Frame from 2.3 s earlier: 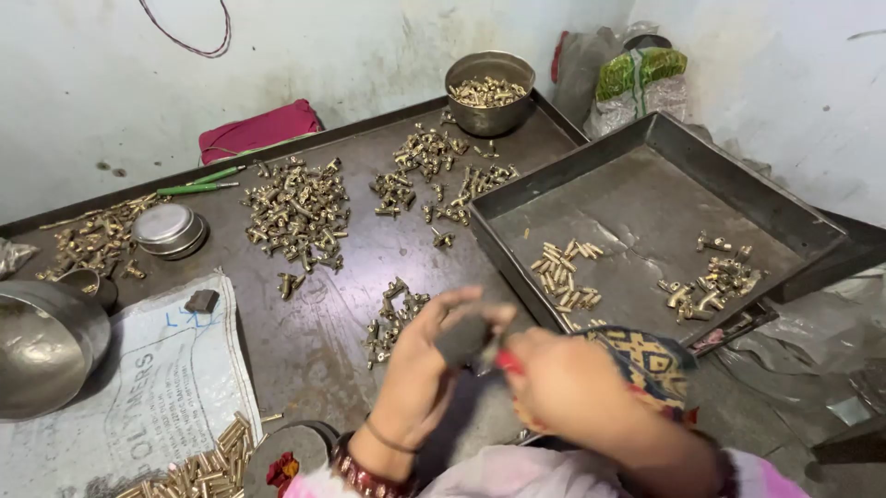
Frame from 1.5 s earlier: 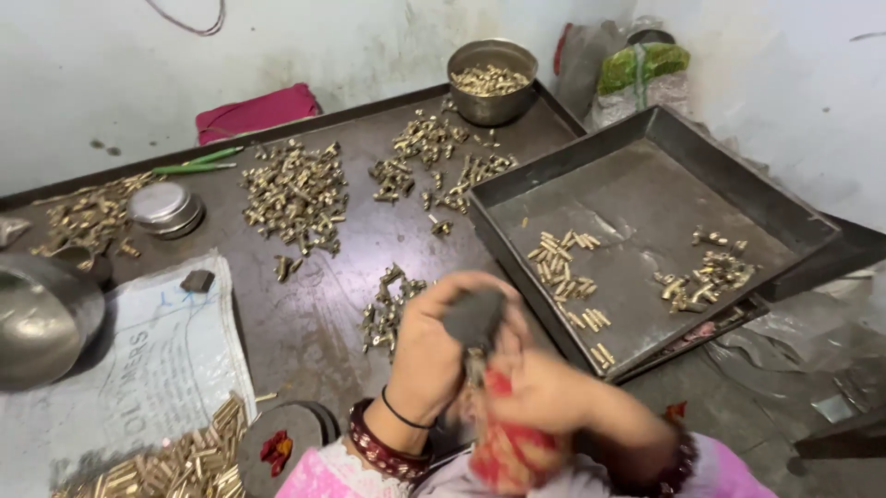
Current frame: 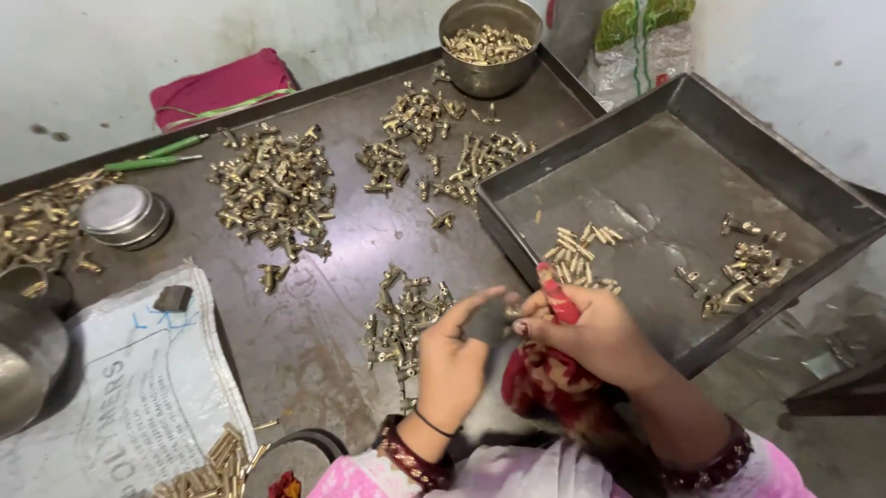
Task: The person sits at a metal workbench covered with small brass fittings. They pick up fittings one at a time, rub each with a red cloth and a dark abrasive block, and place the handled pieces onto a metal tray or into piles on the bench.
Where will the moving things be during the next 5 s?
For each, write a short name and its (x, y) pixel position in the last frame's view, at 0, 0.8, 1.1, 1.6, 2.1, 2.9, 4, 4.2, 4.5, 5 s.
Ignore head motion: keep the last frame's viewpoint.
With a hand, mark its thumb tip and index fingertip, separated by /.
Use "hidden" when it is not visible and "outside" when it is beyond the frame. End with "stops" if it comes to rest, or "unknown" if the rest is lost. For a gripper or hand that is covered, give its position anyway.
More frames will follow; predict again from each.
red patterned cloth: (554, 380) outside (546, 467) (549, 463) (752, 332) (579, 354) (539, 457) (532, 467) (533, 420) (701, 321)
dark abrasive block: (485, 326) (582, 453) (514, 327) (402, 406) (396, 361) (473, 299) (515, 316) (513, 315) (488, 380) (345, 410)
brass fitting: (511, 318) (533, 459) (513, 377) (437, 385) hidden hidden hidden hidden hidden hidden
brass fitting: hidden hidden hidden hidden hidden (503, 304) (520, 366) (498, 379) (512, 369) hidden
left hand: (493, 330)/(504, 285) (595, 397)/(646, 358) (506, 326)/(513, 286) (416, 422)/(420, 351) (386, 374)/(398, 329) (482, 299)/(502, 283) (555, 327)/(593, 300) (505, 317)/(522, 284) (492, 365)/(505, 339) (344, 423)/(344, 391)
right hand: (532, 321)/(529, 322) (508, 407)/(511, 388) (503, 413)/(508, 399) (503, 425)/(484, 424) (715, 266)/(737, 264) (546, 312)/(547, 288) (501, 422)/(501, 414) (495, 422)/(497, 419) (499, 386)/(506, 373) (667, 260)/(689, 255)

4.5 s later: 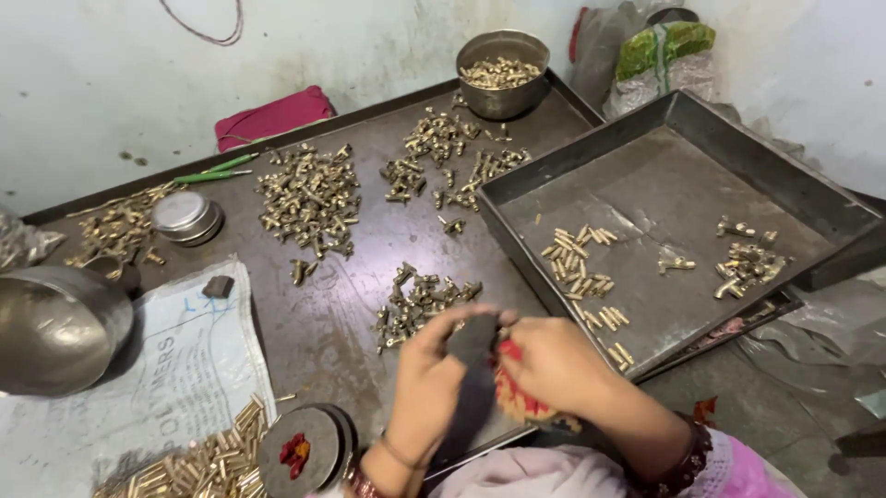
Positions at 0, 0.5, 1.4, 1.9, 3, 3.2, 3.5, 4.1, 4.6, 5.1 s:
red patterned cloth: (523, 396) (693, 317) (543, 352) (563, 424) (526, 401) (541, 404) (572, 373) (746, 301) (520, 289) (542, 373)
dark abrasive block: (472, 339) (357, 388) (476, 310) (463, 331) (473, 328) (338, 346) (346, 395) (444, 276) (464, 282) (462, 300)
brass fitting: hidden hidden (500, 318) (487, 325) (501, 334) (371, 341) hidden hidden hidden hidden
left hand: (476, 326)/(488, 305) (356, 399)/(357, 371) (474, 310)/(495, 292) (472, 325)/(475, 296) (475, 319)/(488, 304) (344, 328)/(375, 315) (340, 403)/(345, 372) (451, 276)/(468, 271) (468, 280)/(491, 264) (467, 300)/(469, 273)
right hand: (492, 363)/(500, 353) (660, 258)/(683, 255) (514, 306)/(508, 293) (509, 365)/(510, 345) (511, 344)/(520, 340) (502, 377)/(486, 381) (533, 335)/(525, 331) (754, 224)/(766, 219) (493, 269)/(492, 247) (483, 326)/(493, 322)

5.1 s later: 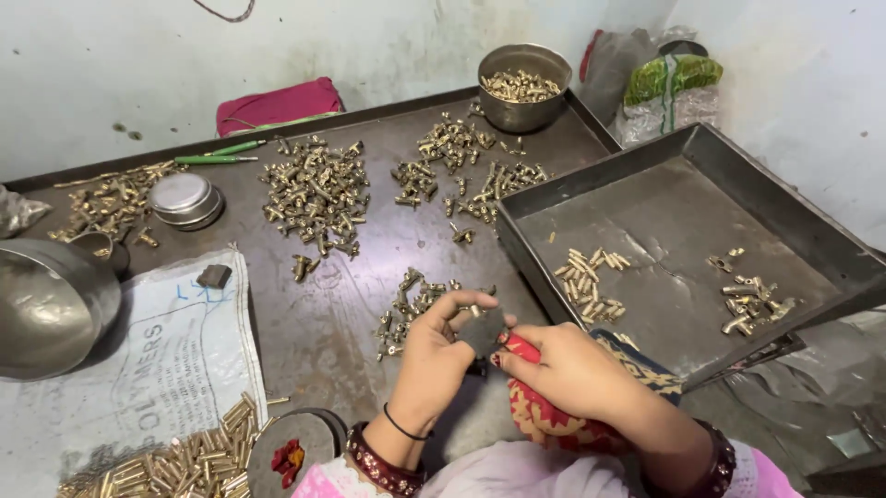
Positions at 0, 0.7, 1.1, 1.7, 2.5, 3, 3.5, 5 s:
red patterned cloth: (561, 415) (506, 445) (522, 430) (653, 391) (639, 277) (549, 412) (524, 459) (755, 327)
dark abrasive block: (482, 331) (476, 296) (453, 348) (416, 364) (485, 297) (464, 313) (502, 306) (439, 346)
brass fitting: (485, 315) (482, 331) (475, 362) (412, 350) hidden hidden hidden hidden
brass fitting: hidden hidden hidden hidden (600, 262) (491, 304) (499, 358) hidden
left hand: (488, 331)/(490, 302) (472, 296)/(481, 273) (460, 343)/(474, 322) (409, 375)/(416, 338) (485, 303)/(499, 273) (470, 310)/(485, 286) (510, 301)/(541, 304) (429, 353)/(432, 327)
right hand: (501, 359)/(509, 354) (471, 398)/(480, 387) (477, 380)/(492, 387) (621, 326)/(626, 326) (615, 257)/(614, 249) (515, 367)/(510, 350) (490, 401)/(493, 398) (730, 272)/(752, 272)

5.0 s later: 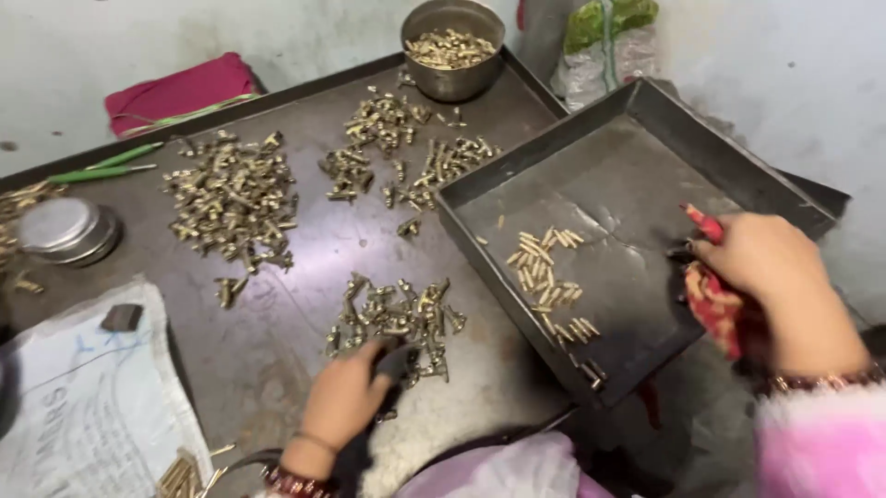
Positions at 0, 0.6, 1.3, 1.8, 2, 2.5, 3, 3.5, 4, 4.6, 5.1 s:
red patterned cloth: (720, 307) (626, 320) (552, 441) (508, 451) (521, 496) outside (516, 440) (747, 288) (606, 270) (564, 427) outside
dark abrasive block: (395, 364) (472, 311) (471, 372) (464, 323) (494, 360) (315, 443) (343, 384) (412, 307) (463, 307) (468, 353) (489, 322)
brass fitting: hidden (567, 259) (502, 361) (475, 368) (482, 414) (356, 418) hidden hidden hidden hidden hidden
brass fitting: hidden hidden hidden hidden hidden hidden hidden hidden hidden (500, 340) (495, 394)
left hand: (384, 374)/(385, 343) (462, 328)/(478, 277) (488, 364)/(500, 339) (495, 319)/(524, 301) (483, 349)/(512, 348) (336, 437)/(340, 382) (338, 390)/(337, 353) (403, 318)/(418, 283) (456, 317)/(475, 263) (477, 340)/(487, 312) (500, 300)/(550, 285)
right hand: (694, 252)/(715, 249) (589, 265)/(587, 260) (502, 390)/(512, 379) (485, 389)/(502, 376) (473, 460)/(479, 455) outside (532, 461)/(510, 427) (713, 248)/(732, 228) (585, 255)/(584, 251) (515, 381)/(524, 396) (494, 481)/outside

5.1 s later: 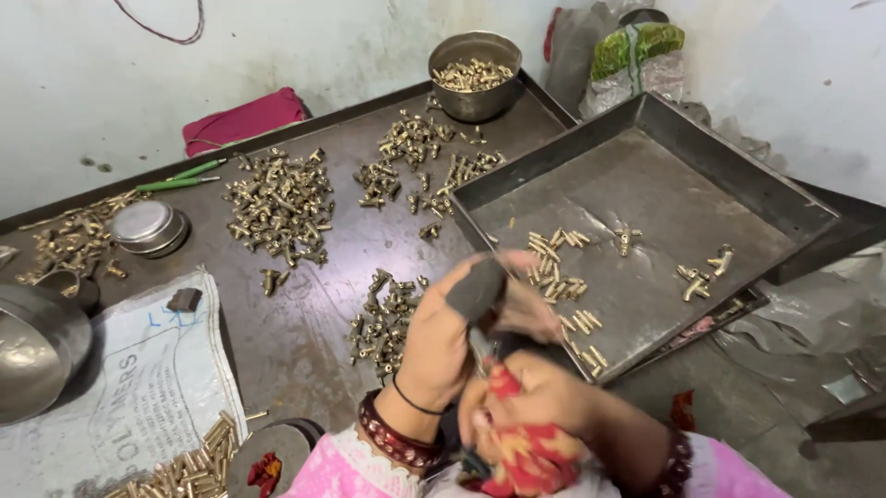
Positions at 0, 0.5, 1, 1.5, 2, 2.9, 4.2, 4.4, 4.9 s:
red patterned cloth: (526, 451) (509, 416) (489, 422) (531, 412) (675, 271) (541, 392) (500, 441) (519, 456) (778, 273)
dark abrasive block: (476, 289) (467, 294) (444, 350) (320, 420) (445, 309) (425, 311) (416, 346) (299, 381) (387, 348)
brass fitting: (483, 353) (479, 342) (464, 345) hidden hidden hidden hidden hidden hidden
brass fitting: (626, 239) (626, 239) (626, 239) (626, 239) (626, 239) (449, 292) (450, 363) (334, 397) hidden
left hand: (484, 269)/(530, 258) (472, 290)/(488, 257) (447, 351)/(456, 319) (309, 437)/(315, 396) (433, 316)/(452, 288) (430, 298)/(439, 272) (420, 344)/(442, 333) (309, 365)/(337, 357) (378, 359)/(386, 321)
right hand: (483, 431)/(476, 450) (480, 386)/(468, 382) (464, 381)/(478, 372) (508, 393)/(500, 391) (655, 251)/(661, 253) (500, 350)/(501, 357) (461, 402)/(448, 403) (482, 446)/(462, 450) (704, 264)/(718, 268)

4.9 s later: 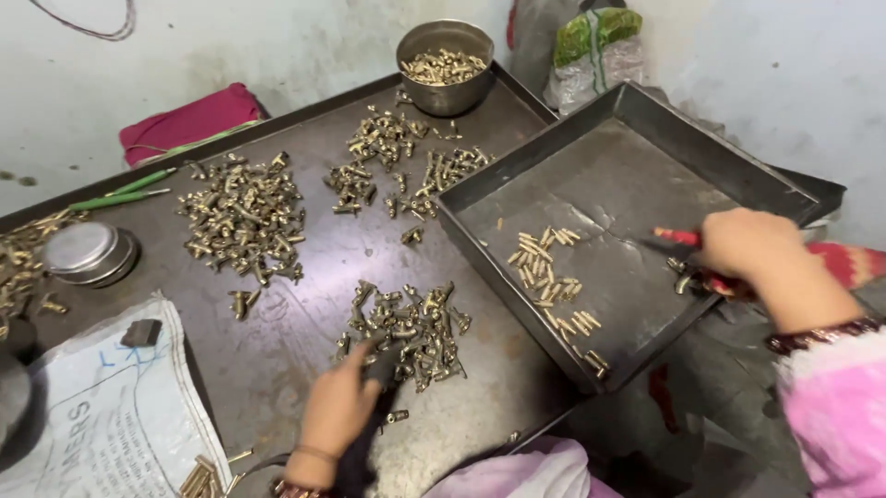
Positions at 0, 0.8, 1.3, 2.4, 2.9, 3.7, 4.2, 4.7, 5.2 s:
red patterned cloth: (775, 270) (538, 325) (550, 413) (541, 443) (521, 436) (670, 279) (530, 301) (549, 376) (590, 412)
dark abrasive block: (379, 367) (462, 324) (434, 345) (469, 311) (481, 366) (403, 345) (462, 278) (417, 306) (458, 357)
brass fitting: hidden (474, 295) (457, 325) (484, 358) (496, 370) hidden hidden hidden hidden
brass fitting: hidden (643, 257) (643, 257) (643, 257) (643, 257) (553, 273) (489, 283) (455, 294) (495, 361)
left hand: (370, 380)/(375, 337) (470, 323)/(456, 274) (443, 333)/(450, 304) (482, 302)/(500, 281) (493, 363)/(510, 347) (393, 355)/(395, 329) (464, 272)/(486, 267) (420, 297)/(434, 285) (470, 358)/(477, 336)
right hand: (701, 262)/(715, 265) (508, 291)/(508, 281) (502, 372)/(514, 367) (483, 416)/(490, 422) (485, 398)/(480, 391) (638, 243)/(664, 238) (513, 278)/(513, 269) (509, 333)/(512, 318) (520, 376)/(524, 357)

